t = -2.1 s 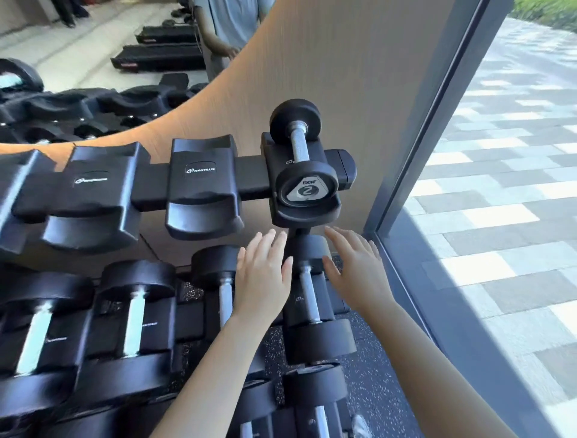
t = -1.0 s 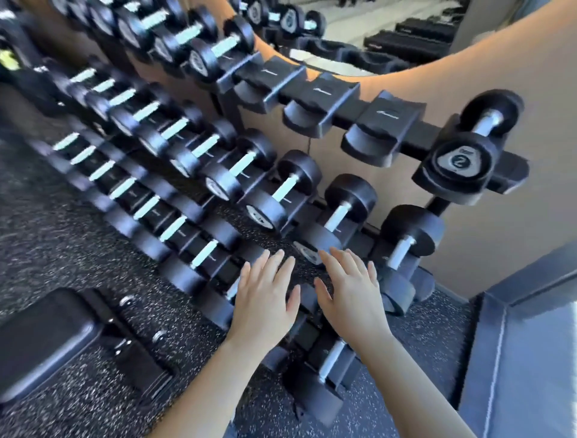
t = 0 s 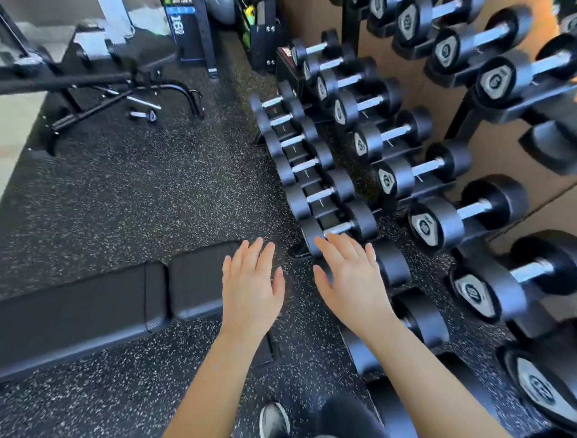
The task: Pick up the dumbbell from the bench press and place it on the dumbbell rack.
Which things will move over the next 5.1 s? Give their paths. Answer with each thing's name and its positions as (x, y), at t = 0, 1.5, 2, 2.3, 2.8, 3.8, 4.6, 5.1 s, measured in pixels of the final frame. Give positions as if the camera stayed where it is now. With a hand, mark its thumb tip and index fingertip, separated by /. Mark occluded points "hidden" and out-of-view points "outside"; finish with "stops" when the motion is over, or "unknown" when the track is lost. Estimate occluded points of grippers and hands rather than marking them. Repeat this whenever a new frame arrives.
left hand: (277, 269)/(269, 244) (202, 54)/(197, 45) (123, 11)/(117, 5) (87, 4)/outside outside outside (74, 37)/(74, 36) (82, 50)/(81, 48)
right hand: (316, 265)/(318, 237) (220, 51)/(218, 41) (133, 8)/(129, 1) (97, 1)/outside outside outside (82, 40)/(85, 40) (90, 54)/(93, 54)

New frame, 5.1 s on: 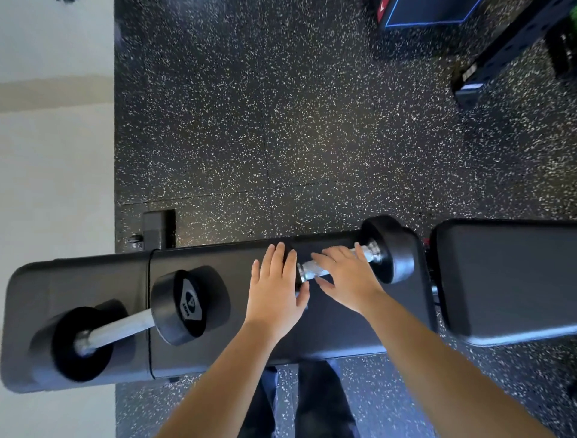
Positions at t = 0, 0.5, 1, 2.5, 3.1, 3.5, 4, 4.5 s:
black dumbbell with chrome handle: (335, 262) (339, 265) (339, 306) hidden hidden hidden hidden hidden
left hand: (302, 286)/(289, 256) (308, 301)/(294, 263) (294, 292)/(297, 256) unknown
right hand: (316, 276)/(311, 250) (320, 274)/(318, 259) (320, 304)/(307, 269) unknown

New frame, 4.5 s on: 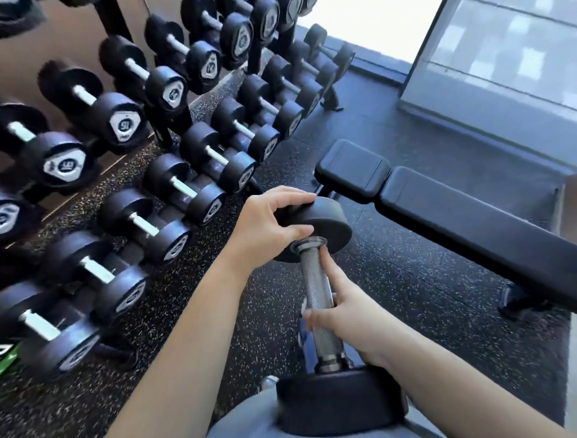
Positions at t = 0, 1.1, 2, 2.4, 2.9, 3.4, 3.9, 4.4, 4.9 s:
black dumbbell with chrome handle: (321, 305) (284, 51) (251, 2) outside outside outside outside outside outside
left hand: (311, 228)/(316, 194) (282, 13)/outside outside outside outside outside outside outside outside
right hand: (301, 312)/(316, 236) (273, 57)/(286, 28) (244, 9)/outside outside outside outside outside outside outside

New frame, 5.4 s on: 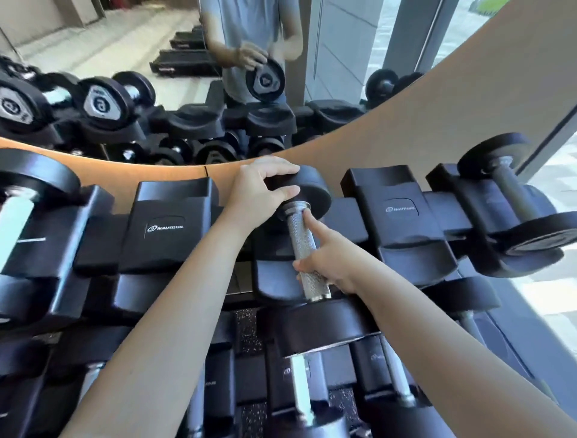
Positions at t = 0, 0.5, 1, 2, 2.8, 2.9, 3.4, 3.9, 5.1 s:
black dumbbell with chrome handle: (307, 251) (296, 218) (297, 216) (291, 205) stops
left hand: (295, 188)/(296, 165) (288, 153)/(290, 134) (287, 158)/(289, 140) (284, 269)/(282, 233) (279, 269)/(273, 237) (292, 265)/(284, 229) (288, 264)/(285, 232) (293, 268)/(287, 224) (284, 273)/(271, 233)
right hand: (292, 261)/(302, 205) (278, 219)/(291, 172) (279, 216)/(294, 175) (315, 266)/(313, 227) (309, 263)/(305, 226) (313, 269)/(314, 228) (309, 276)/(315, 244) (313, 276)/(321, 234) (316, 278)/(323, 230)

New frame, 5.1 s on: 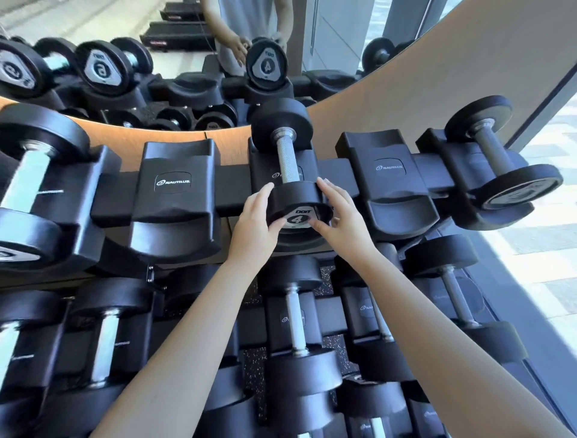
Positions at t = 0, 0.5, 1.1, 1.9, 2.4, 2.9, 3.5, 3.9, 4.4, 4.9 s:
left hand: (283, 217)/(271, 181) (281, 266)/(272, 236) (248, 382)/(245, 342) outside outside unknown
right hand: (311, 220)/(317, 178) (312, 258)/(317, 222) (278, 385)/(276, 336) outside outside unknown

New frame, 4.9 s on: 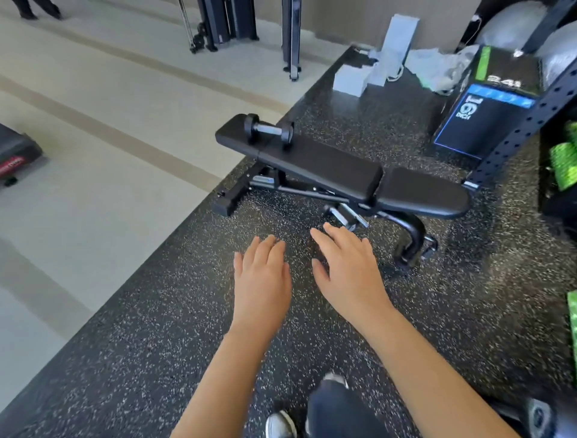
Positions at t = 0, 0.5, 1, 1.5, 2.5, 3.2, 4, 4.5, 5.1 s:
black dumbbell with chrome handle: (269, 129) (269, 129) (269, 129) (269, 129) (269, 129) (268, 133) (245, 64) (233, 25) (255, 59)
left hand: (281, 260)/(279, 237) (280, 125)/(279, 114) (240, 93)/(241, 87) (240, 83)/(243, 79) (254, 120)/(251, 113) (254, 121)/(253, 116) (244, 37)/(246, 24) outside (281, 18)/(291, 8)
right hand: (314, 256)/(312, 226) (294, 127)/(293, 111) (256, 87)/(257, 78) (255, 77)/(258, 73) (263, 129)/(263, 126) (258, 131)/(257, 132) (237, 59)/(248, 51) (224, 10)/(249, 1) (250, 40)/(283, 33)

